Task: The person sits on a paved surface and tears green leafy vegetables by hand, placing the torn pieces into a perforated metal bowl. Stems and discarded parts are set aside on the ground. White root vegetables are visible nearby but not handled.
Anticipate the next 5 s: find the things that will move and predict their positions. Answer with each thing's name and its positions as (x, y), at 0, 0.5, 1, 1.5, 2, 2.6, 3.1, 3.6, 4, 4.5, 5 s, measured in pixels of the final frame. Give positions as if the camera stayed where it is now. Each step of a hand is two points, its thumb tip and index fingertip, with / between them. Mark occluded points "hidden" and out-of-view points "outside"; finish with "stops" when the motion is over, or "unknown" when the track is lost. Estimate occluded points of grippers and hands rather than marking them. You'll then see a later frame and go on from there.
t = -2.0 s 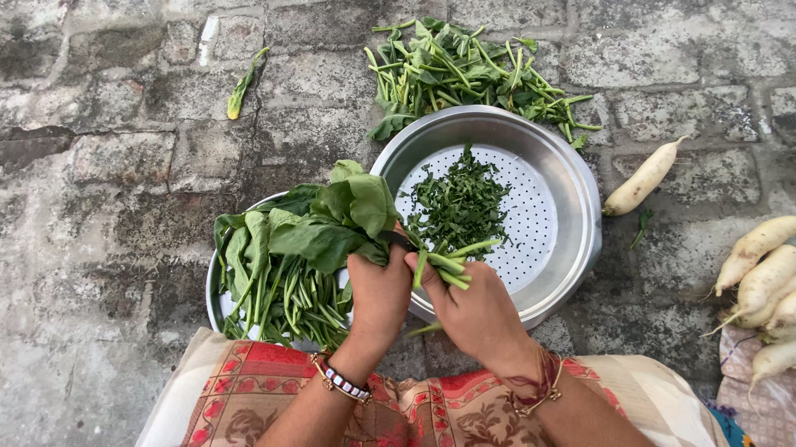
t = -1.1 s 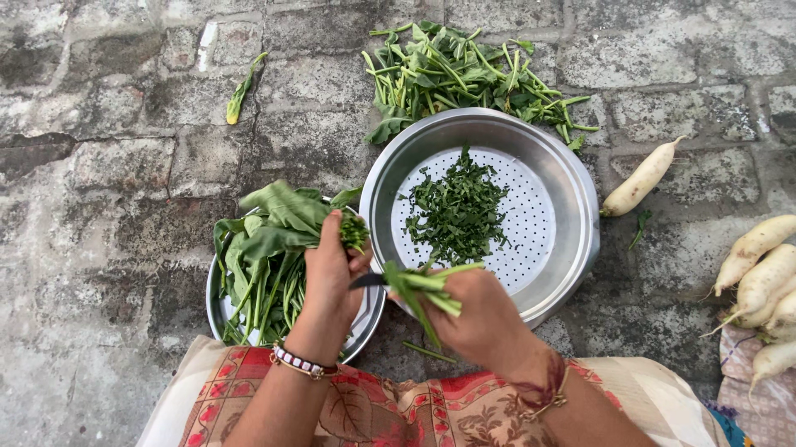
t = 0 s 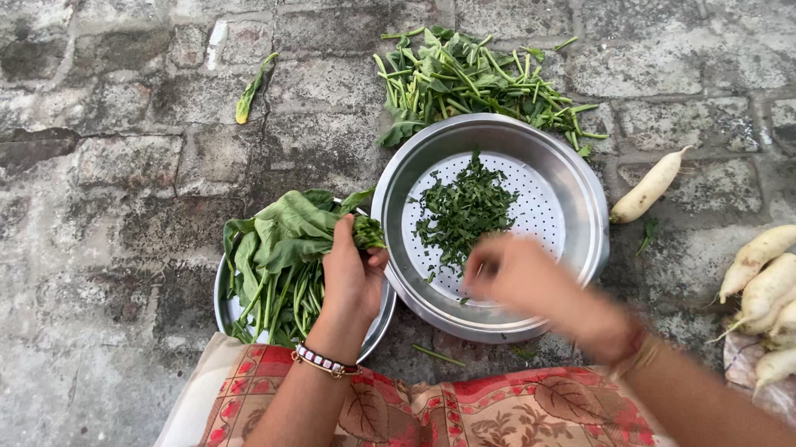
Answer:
bunch of green leaves: (317, 230) (305, 234) (358, 228) (409, 266) (408, 234) (416, 239) (460, 240) (466, 281) (454, 267) (450, 272) (447, 259)
small knife with wooden handle: hidden hidden (620, 229) (550, 250) (480, 271) (472, 271) (529, 263) (507, 264) (479, 246) (462, 246) (496, 232)
single green stem piece: (438, 355) (418, 359) (519, 146) hidden hidden hidden hidden hidden hidden hidden hidden
left hand: (346, 217)/(357, 228) (330, 217)/(342, 227) (388, 232)/(397, 244) (422, 296)/(417, 310) (420, 240)/(447, 252) (444, 241)/(463, 268) (457, 265)/(412, 188) (459, 285)/(454, 258) (440, 273)/(437, 238) (433, 271)/(432, 254) (443, 264)/(439, 231)
right hand: (465, 289)/(467, 281) (444, 371)/(439, 362) (562, 204)/(583, 173) (508, 268)/(514, 258) (433, 296)/(446, 237) (451, 293)/(455, 264) (490, 253)/(504, 245) (484, 250)/(476, 260) (467, 258)/(486, 274) (469, 253)/(485, 289) (504, 229)/(514, 280)

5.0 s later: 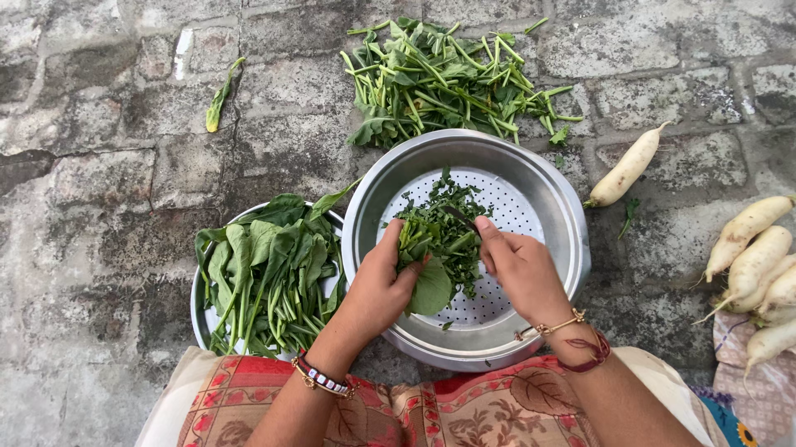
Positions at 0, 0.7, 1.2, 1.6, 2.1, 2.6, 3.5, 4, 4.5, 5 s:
bunch of green leaves: (423, 258) (438, 293) (441, 267) (425, 271) (416, 277) (428, 282) (419, 279) (426, 286) (420, 299) (430, 283)
small knife with wooden handle: (473, 227) (452, 250) (447, 240) (448, 244) (449, 249) (439, 253) (440, 254) (437, 252) (413, 256) (444, 251)
left hand: (419, 264)/(413, 230) (444, 293)/(433, 258) (442, 289)/(438, 247) (427, 268)/(416, 247) (429, 262)/(413, 251) (432, 273)/(420, 264) (433, 267)/(420, 257) (435, 279)/(422, 266) (419, 274)/(414, 263) (434, 279)/(426, 265)
right hand: (479, 224)/(494, 276) (434, 263)/(441, 251) (440, 254)/(452, 256) (458, 247)/(450, 247) (426, 272)/(459, 279) (424, 272)/(457, 283) (429, 267)/(457, 289) (423, 276)/(460, 282) (423, 270)/(448, 296) (420, 284)/(460, 282)

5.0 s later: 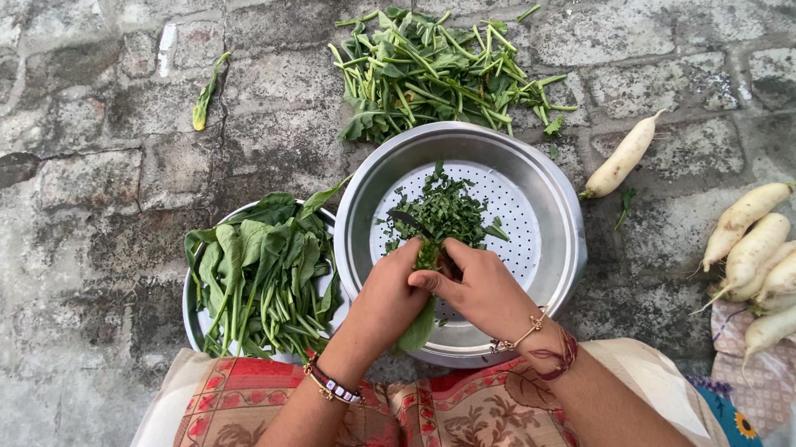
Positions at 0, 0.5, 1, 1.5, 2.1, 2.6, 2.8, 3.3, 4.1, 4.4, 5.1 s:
bunch of green leaves: (424, 279) (425, 283) (425, 296) (407, 274) (419, 280) (421, 273) (420, 273) (417, 282) (417, 267) (422, 284) (428, 286)
small knife with wooden handle: (438, 246) (419, 239) (411, 243) (447, 249) (454, 239) (438, 243) (425, 238) (407, 236) (444, 232) (453, 246) (427, 234)
left hand: (428, 275)/(420, 261) (427, 272)/(420, 258) (424, 271)/(414, 267) (417, 266)/(411, 233) (432, 276)/(411, 263) (426, 264)/(413, 255) (428, 266)/(411, 255) (422, 262)/(408, 262) (422, 265)/(416, 239) (435, 277)/(424, 238) (428, 265)/(412, 258)
right hand: (413, 281)/(454, 277) (418, 264)/(444, 282) (420, 260)/(446, 286) (414, 271)/(433, 265) (421, 257)/(440, 252) (416, 266)/(454, 273) (419, 262)/(453, 274) (418, 255)/(452, 283) (413, 268)/(435, 237) (419, 257)/(433, 243) (418, 257)/(454, 271)

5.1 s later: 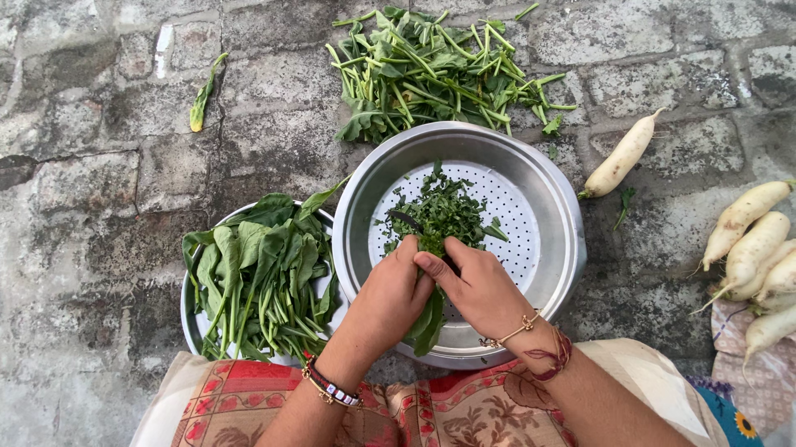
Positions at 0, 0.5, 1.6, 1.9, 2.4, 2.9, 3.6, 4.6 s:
bunch of green leaves: (430, 288) (430, 297) (434, 274) (435, 274) (435, 276) (433, 278) (430, 268) (427, 275)
small knife with wooden handle: (429, 236) (413, 239) (456, 240) (445, 235) (425, 230) (418, 233) (428, 225) (407, 238)
left hand: (430, 268)/(414, 260) (428, 266)/(415, 260) (437, 272)/(423, 253) (431, 269)/(417, 243) (433, 271)/(415, 252) (435, 270)/(419, 253) (426, 267)/(415, 254) (425, 266)/(412, 258)
right hand: (420, 260)/(456, 273) (425, 252)/(449, 281) (429, 252)/(441, 237) (425, 256)/(453, 267) (427, 251)/(453, 269) (429, 248)/(447, 275) (423, 259)/(442, 262) (422, 253)/(440, 280)

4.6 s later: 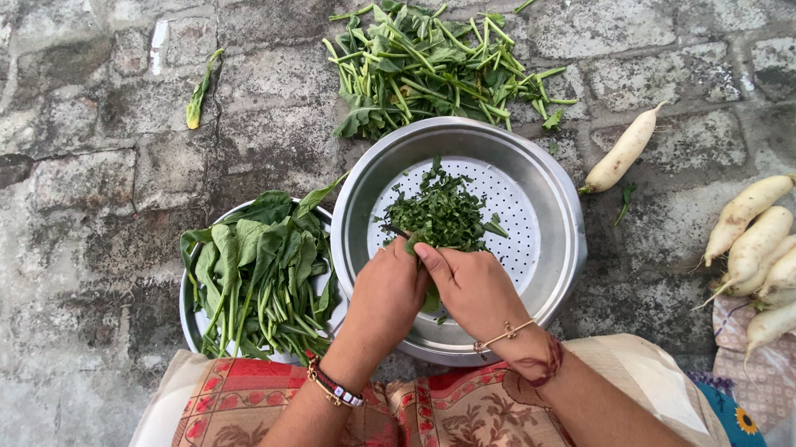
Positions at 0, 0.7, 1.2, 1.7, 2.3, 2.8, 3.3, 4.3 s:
bunch of green leaves: (427, 273) (426, 256) (425, 259) (418, 261) (403, 252) (421, 264) (428, 257) (427, 251)
small knife with wooden handle: (407, 236) (418, 227) (405, 232) (403, 235) (419, 241) (433, 247) (473, 248) (438, 226)
left hand: (425, 263)/(411, 256) (429, 264)/(417, 247) (421, 264)/(413, 254) (409, 265)/(404, 241) (414, 244)/(396, 226) (425, 282)/(404, 203) (433, 275)/(420, 233) (429, 263)/(424, 250)
right hand: (422, 251)/(440, 278) (419, 258)/(450, 269) (420, 253)/(450, 285) (422, 248)/(451, 294) (445, 228)/(452, 261) (413, 275)/(423, 242) (437, 239)/(441, 240) (429, 254)/(453, 252)

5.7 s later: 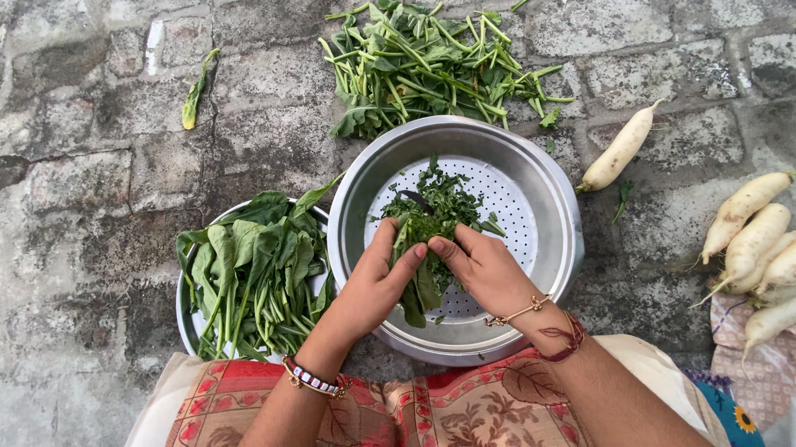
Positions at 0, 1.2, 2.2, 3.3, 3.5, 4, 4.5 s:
bunch of green leaves: (418, 255) (412, 257) (377, 242) (381, 261) (384, 264) (389, 264) (402, 280)
small knife with wooden handle: (433, 215) (404, 227) (494, 245) (496, 240) (470, 226) (473, 223) (449, 239)
left hand: (421, 248)/(417, 228) (411, 256)/(420, 241) (381, 220)/(368, 219) (355, 211)/(390, 226) (362, 214)/(399, 233) (374, 215)/(405, 233) (397, 226)/(422, 212)
right hand: (435, 241)/(453, 258) (428, 243)/(449, 268) (440, 229)/(469, 247) (447, 245)/(481, 237) (459, 240)/(479, 223) (442, 242)/(482, 240) (414, 282)/(421, 229)

